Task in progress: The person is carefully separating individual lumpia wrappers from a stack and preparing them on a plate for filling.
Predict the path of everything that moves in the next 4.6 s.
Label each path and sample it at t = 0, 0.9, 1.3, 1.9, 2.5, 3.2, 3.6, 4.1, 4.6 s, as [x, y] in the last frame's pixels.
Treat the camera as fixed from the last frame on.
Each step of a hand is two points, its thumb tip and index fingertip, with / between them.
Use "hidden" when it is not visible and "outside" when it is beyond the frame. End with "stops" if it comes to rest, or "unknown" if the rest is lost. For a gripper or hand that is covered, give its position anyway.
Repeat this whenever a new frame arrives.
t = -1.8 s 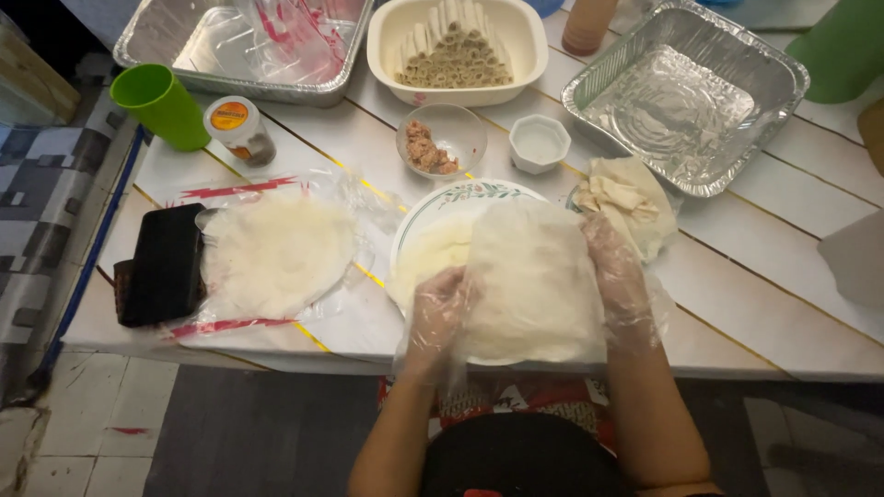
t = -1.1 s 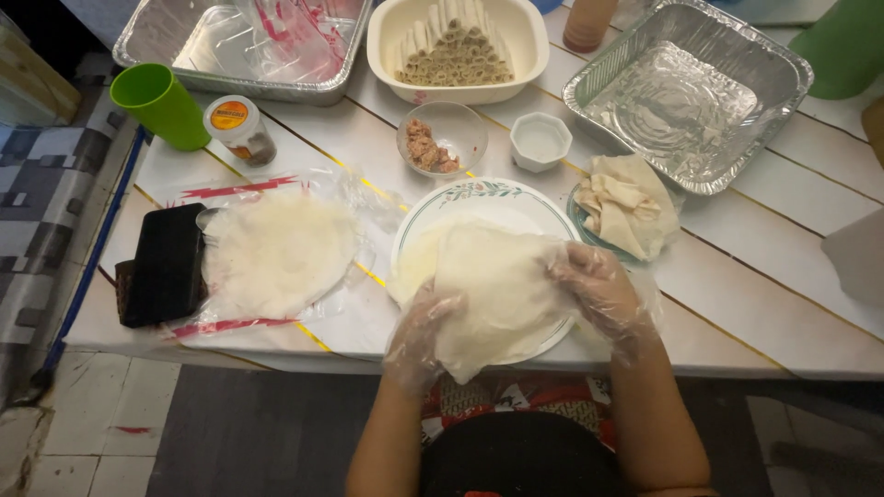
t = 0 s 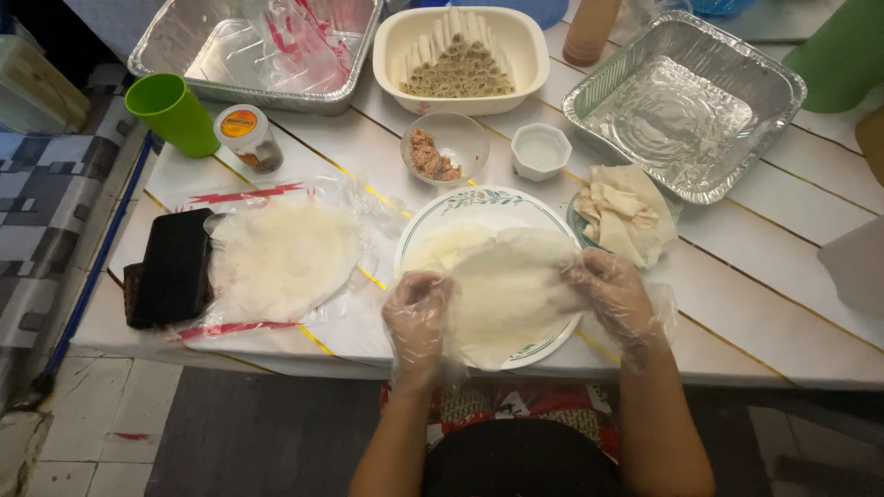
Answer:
thin round lumpia wrapper: [511, 294] [520, 279] [519, 275] [536, 280] [502, 263] [490, 275] [497, 262] [497, 266] [503, 266]
left hand: [455, 280]/[444, 278] [462, 286]/[445, 246] [457, 292]/[440, 245] [480, 294]/[477, 263] [476, 291]/[463, 260] [451, 295]/[446, 274] [461, 294]/[475, 280] [485, 312]/[489, 314] [492, 308]/[490, 307]
right hand: [560, 274]/[559, 267] [559, 250]/[560, 237] [548, 256]/[554, 238] [512, 237]/[513, 204] [482, 290]/[486, 271] [490, 299]/[485, 285] [507, 305]/[497, 297] [497, 327]/[502, 312] [514, 312]/[515, 317]

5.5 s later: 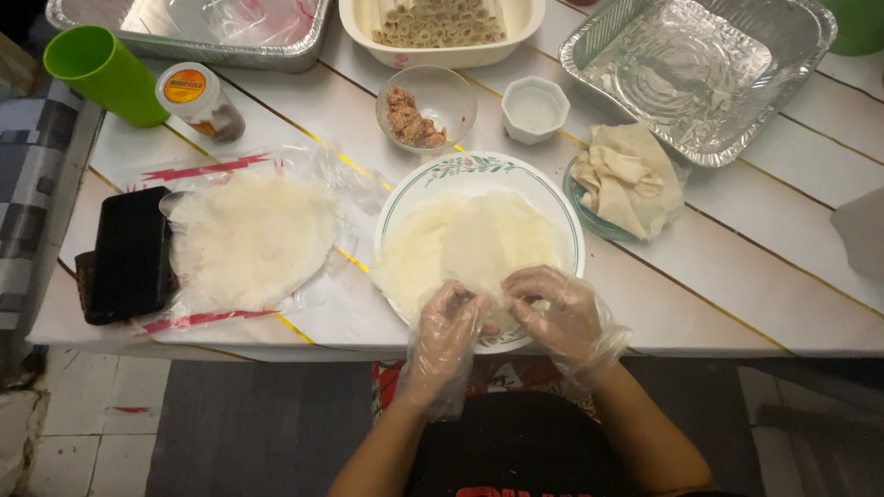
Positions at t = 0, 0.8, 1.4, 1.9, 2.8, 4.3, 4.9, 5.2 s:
left hand: [489, 299]/[482, 305] [500, 311]/[486, 316] [491, 307]/[484, 312] [485, 321]/[473, 325] [483, 318]/[472, 335] [468, 305]/[474, 319] [494, 311]/[477, 313] [500, 309]/[480, 315]
right hand: [502, 298]/[506, 297] [502, 297]/[507, 302] [498, 304]/[505, 306] [494, 312]/[497, 312] [493, 314]/[499, 296] [501, 298]/[496, 301] [492, 297]/[499, 293] [491, 305]/[502, 284]

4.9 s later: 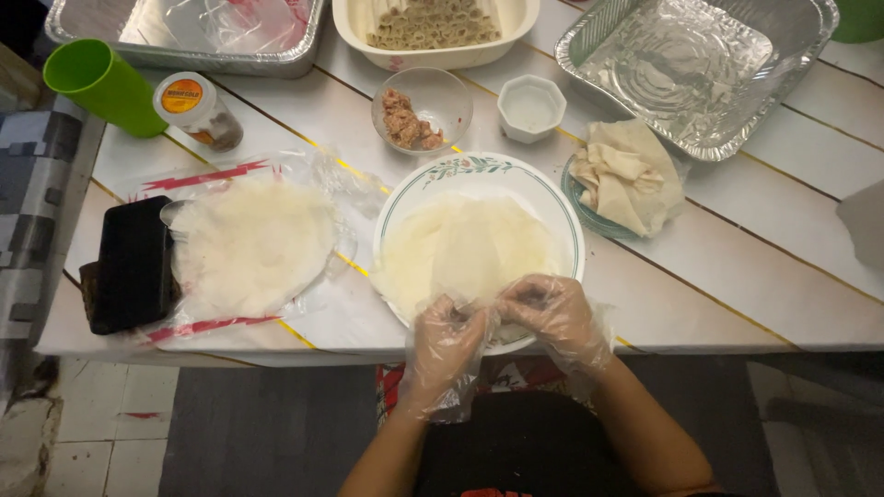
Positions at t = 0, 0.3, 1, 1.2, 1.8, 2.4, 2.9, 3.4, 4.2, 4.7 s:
thin round lumpia wrapper: [477, 262] [474, 262] [472, 264] [476, 263] [499, 274] [488, 253] [492, 255] [450, 243] [480, 256] [477, 246]
left hand: [490, 314]/[474, 316] [496, 312]/[476, 318] [454, 294]/[433, 272] [465, 313]/[440, 270] [473, 288]/[406, 217] [409, 272]/[399, 223] [424, 268]/[375, 213] [362, 289]/[408, 252] [437, 301]/[429, 272] [441, 298]/[457, 306]
right hand: [487, 301]/[495, 296] [486, 309]/[497, 287] [492, 295]/[509, 282] [491, 295]/[507, 281] [522, 251]/[526, 216] [526, 213]/[536, 182] [507, 245]/[521, 178] [528, 254]/[497, 251] [541, 254]/[531, 247] [488, 301]/[480, 276]

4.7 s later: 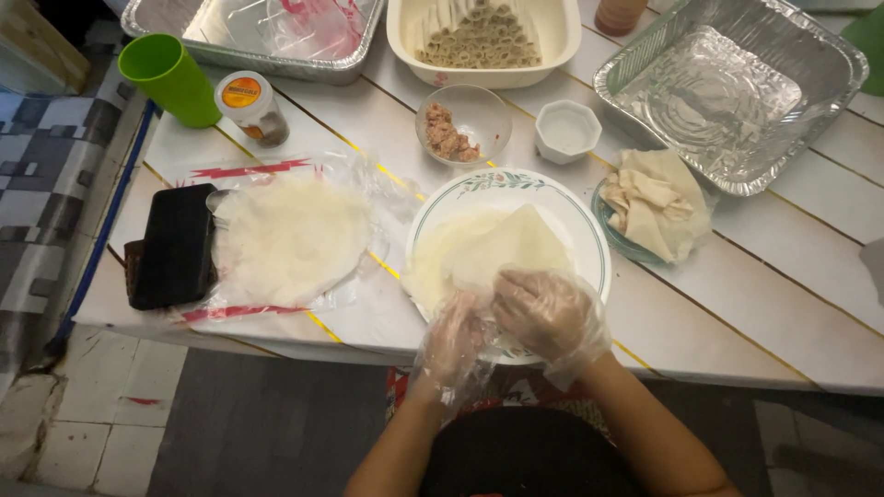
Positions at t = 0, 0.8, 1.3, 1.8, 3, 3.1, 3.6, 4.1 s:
thin round lumpia wrapper: [508, 255] [506, 258] [504, 264] [510, 267] [512, 283] [511, 282] [512, 285] [517, 293]
left hand: [468, 303]/[480, 313] [497, 323]/[501, 307] [505, 313]/[497, 299] [506, 308]/[506, 314] [502, 302]/[499, 316] [501, 302]/[498, 316] [496, 300]/[493, 327] [485, 291]/[490, 316]
right hand: [516, 309]/[511, 284] [505, 296]/[501, 285] [506, 292]/[515, 295] [523, 295]/[520, 295] [521, 282]/[523, 283] [525, 279]/[524, 283] [533, 288]/[520, 300] [529, 275]/[522, 285]

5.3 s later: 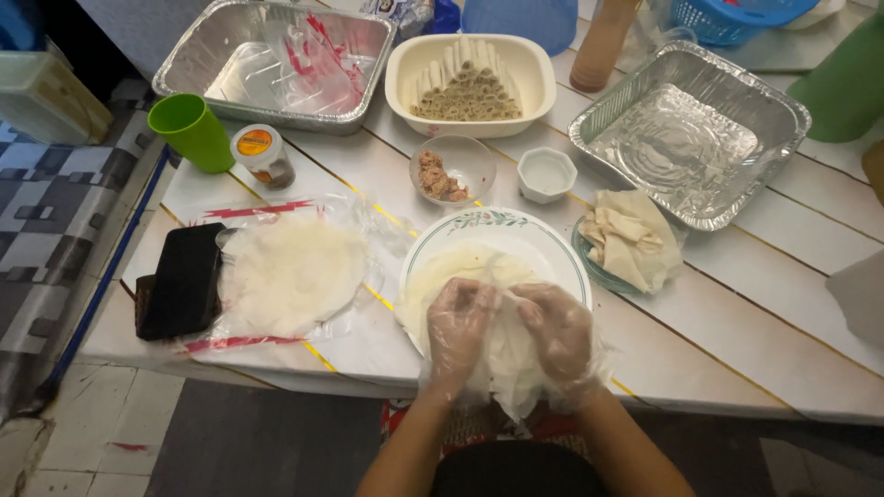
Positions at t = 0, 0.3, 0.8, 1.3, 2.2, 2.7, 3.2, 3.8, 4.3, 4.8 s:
thin round lumpia wrapper: [511, 338] [515, 333] [518, 314] [524, 335] [529, 325] [530, 342] [531, 325] [526, 306] [514, 293] [508, 252]
left hand: [497, 288]/[491, 289] [503, 299]/[499, 303] [476, 293]/[476, 283] [517, 282]/[513, 280] [489, 299]/[487, 299] [521, 304]/[513, 283] [507, 296]/[494, 302] [493, 299]/[499, 291] [505, 292]/[496, 285] [539, 317]/[508, 303]
right hand: [510, 308]/[506, 297] [517, 298]/[523, 304] [548, 278]/[550, 285] [535, 302]/[542, 285] [578, 274]/[568, 278] [533, 276]/[530, 288] [580, 258]/[571, 266] [567, 234]/[555, 245] [589, 279]/[576, 245] [532, 252]/[548, 207]

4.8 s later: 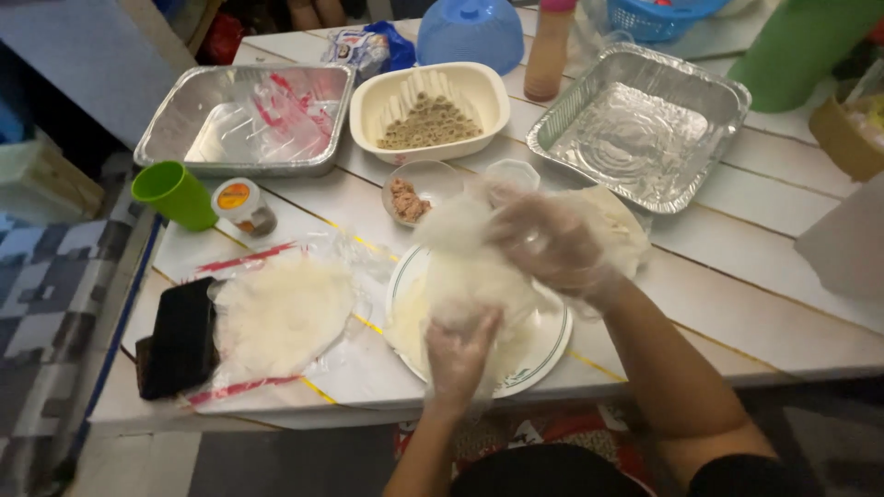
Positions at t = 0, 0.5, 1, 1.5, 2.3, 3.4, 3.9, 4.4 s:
thin round lumpia wrapper: [477, 262] [494, 329] [491, 335] [491, 325] [487, 332] [496, 324] [486, 325] [482, 325]
left hand: [517, 320]/[486, 310] [473, 343]/[475, 313] [458, 316]/[451, 315] [520, 328]/[499, 320] [506, 327]/[497, 333] [505, 317]/[490, 316] [496, 313]/[479, 314] [485, 318]/[480, 293]
right hand: [497, 259]/[503, 216] [509, 315]/[498, 291] [532, 354]/[518, 338] [533, 345]/[520, 323] [534, 354]/[521, 328] [540, 345]/[515, 304] [529, 351]/[504, 312] [523, 350]/[494, 313]

